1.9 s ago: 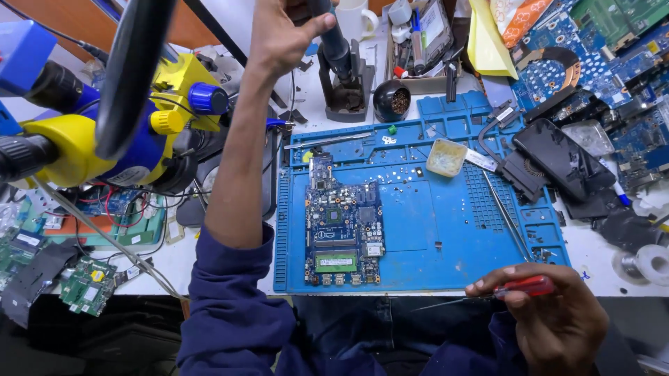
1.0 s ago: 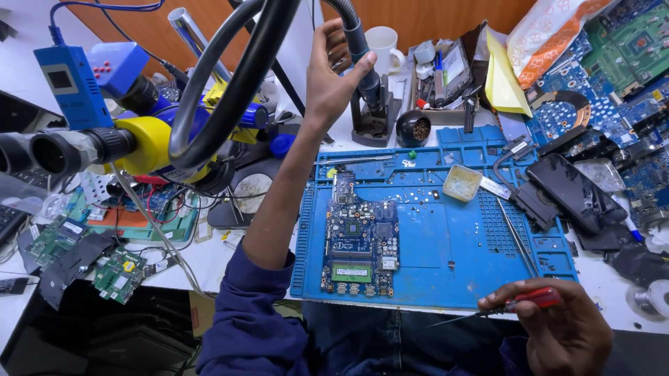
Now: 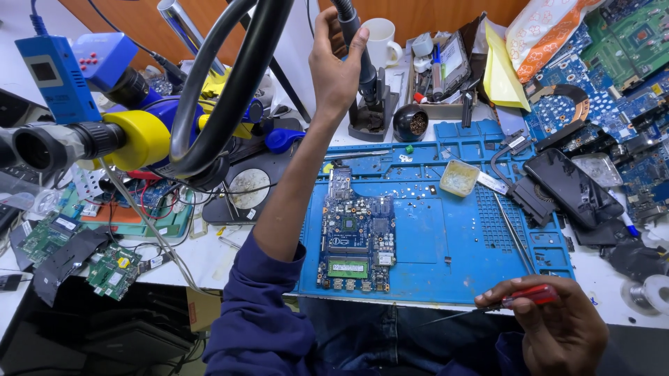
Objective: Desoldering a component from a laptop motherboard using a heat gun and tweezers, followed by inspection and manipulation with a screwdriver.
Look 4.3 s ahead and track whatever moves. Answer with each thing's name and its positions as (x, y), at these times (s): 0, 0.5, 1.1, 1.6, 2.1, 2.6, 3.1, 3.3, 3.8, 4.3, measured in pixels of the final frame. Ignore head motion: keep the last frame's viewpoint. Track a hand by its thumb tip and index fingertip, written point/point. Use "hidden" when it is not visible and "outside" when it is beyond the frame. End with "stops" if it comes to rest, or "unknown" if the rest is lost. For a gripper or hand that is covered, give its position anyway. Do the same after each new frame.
black hot air gun handpiece: (363, 63) (360, 55) (402, 208) (404, 131) (367, 80) (368, 70) (371, 67) (370, 66) hidden hidden
red-handled screwdriver: (510, 301) (514, 301) (516, 306) (563, 320) (554, 311) (547, 310) (541, 312) (545, 311) (566, 304) (467, 256)
left hand: (366, 32)/(347, 14) (360, 13)/(352, 4) (420, 166)/(425, 139) (440, 110)/(442, 91) (394, 18)/(386, 35) (385, 27)/(377, 45) (387, 22)/(374, 5) (379, 35)/(339, 0) (368, 304)/(346, 245) (368, 300)/(364, 258)
right hand: (519, 297)/(515, 284) (524, 294)/(520, 283) (524, 299)/(521, 286) (581, 320)/(580, 298) (565, 309)/(571, 296) (563, 308)/(567, 295) (555, 306)/(557, 294) (558, 308)/(563, 295) (592, 309)/(556, 286) (432, 343)/(448, 250)

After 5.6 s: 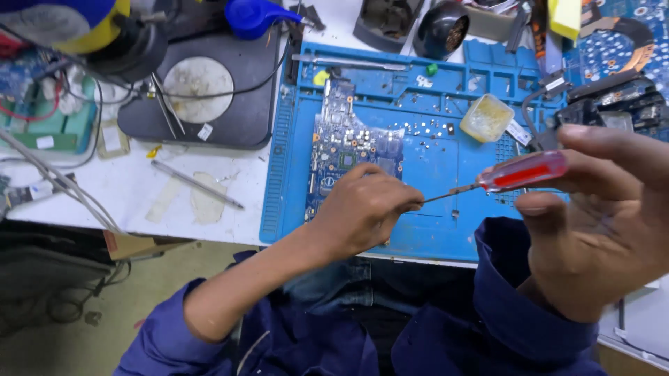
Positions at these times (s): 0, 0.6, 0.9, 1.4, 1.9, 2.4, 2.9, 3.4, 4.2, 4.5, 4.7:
red-handled screwdriver: (493, 181) (542, 190) (501, 182) (468, 169) (466, 164) (450, 173) (440, 186) (459, 196) (456, 186) (428, 180) (440, 196)
left hand: (415, 206)/(420, 203) (442, 204)/(457, 159) (462, 196)/(470, 181) (436, 203)/(445, 202) (440, 208)/(439, 200) (435, 212)/(445, 200) (404, 203)/(399, 216) (426, 210)/(424, 216) (417, 205)/(398, 223) (413, 211)/(414, 200) (406, 208)/(421, 207)
right hand: (523, 196)/(582, 144) (564, 187)/(536, 167) (576, 185)/(537, 152) (528, 183)/(574, 100) (535, 164)/(555, 109) (521, 176)/(529, 107) (477, 208)/(501, 165) (491, 223)/(525, 180) (585, 211)/(584, 163) (494, 177)/(537, 141) (482, 219)/(518, 168)

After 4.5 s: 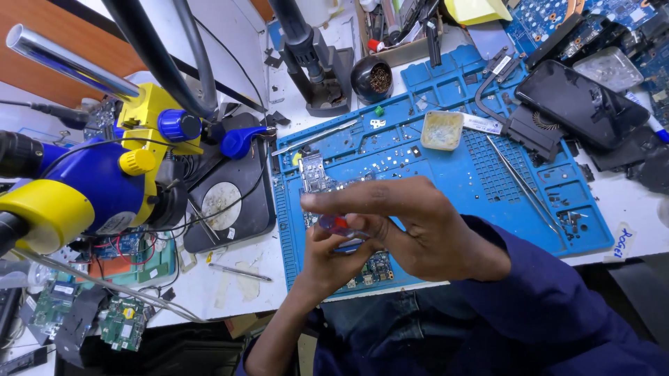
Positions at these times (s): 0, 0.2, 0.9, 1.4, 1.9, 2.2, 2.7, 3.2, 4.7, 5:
red-handled screwdriver: (339, 223) (352, 232) (344, 223) (348, 230) (346, 229) (325, 245) (316, 237) (275, 238) (285, 263) (295, 264)
left hand: (380, 240)/(372, 232) (371, 240)/(377, 236) (383, 242)/(389, 226) (396, 250)/(375, 235) (393, 246)/(378, 235) (376, 239)/(383, 221) (381, 247)/(381, 237) (367, 240)/(364, 230) (371, 271)/(377, 253) (352, 244)/(362, 232)
right hand: (344, 217)/(312, 198) (331, 256)/(321, 217) (346, 231)/(315, 196) (411, 240)/(397, 221) (387, 243)/(381, 238) (389, 233)/(382, 239) (401, 226)/(393, 232) (394, 237)/(388, 232) (494, 204)/(488, 202) (402, 253)/(399, 237)

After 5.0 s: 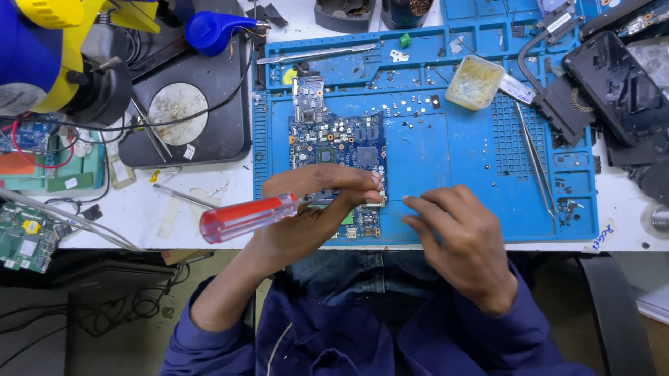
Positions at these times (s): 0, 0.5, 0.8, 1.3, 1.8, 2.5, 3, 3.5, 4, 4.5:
red-handled screwdriver: (278, 208) (283, 201) (284, 202) (251, 211) (262, 210) (276, 204) (348, 197) (412, 204) (562, 57) (521, 69)
small wireless card with white label: (376, 201) (372, 201) (373, 202) (439, 200) (557, 154) (553, 157) stops
left hand: (345, 196)/(367, 187) (367, 193)/(362, 186) (364, 190)/(362, 186) (357, 190)/(355, 182) (353, 210)/(360, 194) (362, 207)/(367, 198) (405, 230)/(412, 200) (427, 261)/(436, 230) (401, 233)/(408, 200) (386, 218)/(391, 191)
right hand: (404, 217)/(406, 199) (382, 201)/(381, 190) (383, 205)/(383, 194) (455, 200)/(449, 200) (568, 161)/(570, 159) (572, 173)/(580, 166) (414, 233)/(415, 221) (405, 256)/(411, 254) (542, 194)/(542, 202) (524, 168)/(525, 183)

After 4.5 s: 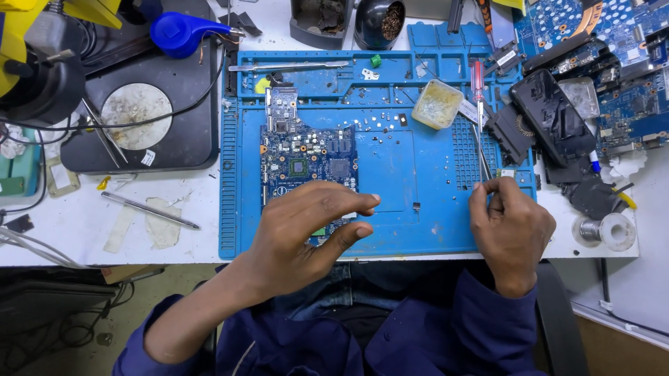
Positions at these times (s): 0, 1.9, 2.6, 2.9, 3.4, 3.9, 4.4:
red-handled screwdriver: (480, 96) hidden (465, 196) stops
green RAM stick: (319, 231) (319, 231) (319, 231) (319, 231) (274, 218) (286, 215) (325, 216)
left hand: (369, 230)/(374, 205) (248, 232)/(270, 229) (249, 227)/(268, 226) (262, 218)/(269, 226) (258, 217)/(269, 226) (298, 240)/(293, 230) (310, 232)/(307, 223)
right hand: (483, 184)/(484, 198) (415, 232)/(400, 232) (337, 216)/(329, 224) (333, 214)/(330, 226) (327, 211)/(325, 226) (389, 224)/(379, 240) (353, 252)/(362, 243)

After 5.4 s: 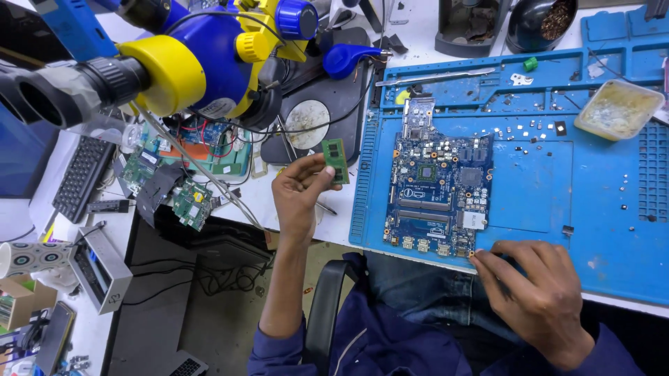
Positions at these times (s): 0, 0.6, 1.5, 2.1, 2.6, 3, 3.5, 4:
blue laptop motherboard: (439, 186) (439, 186) (440, 189) (434, 190) (435, 190) (434, 197) (434, 204) (433, 194)
green RAM stick: (336, 161) (318, 139) (316, 134) stops
left hand: (332, 171)/(326, 157) (311, 146)/(314, 141) (422, 254)/(401, 196) (404, 242)/(385, 194) (392, 223)/(374, 185) (388, 214)/(373, 185) (390, 217)/(375, 190) (390, 214)/(374, 185)
right hand: (474, 264)/(482, 256) (474, 263)/(481, 255) (474, 263)/(480, 250) (472, 266)/(472, 256) (473, 267)/(474, 256) (466, 279)/(476, 269) (470, 303)/(479, 279) (468, 274)/(475, 266)

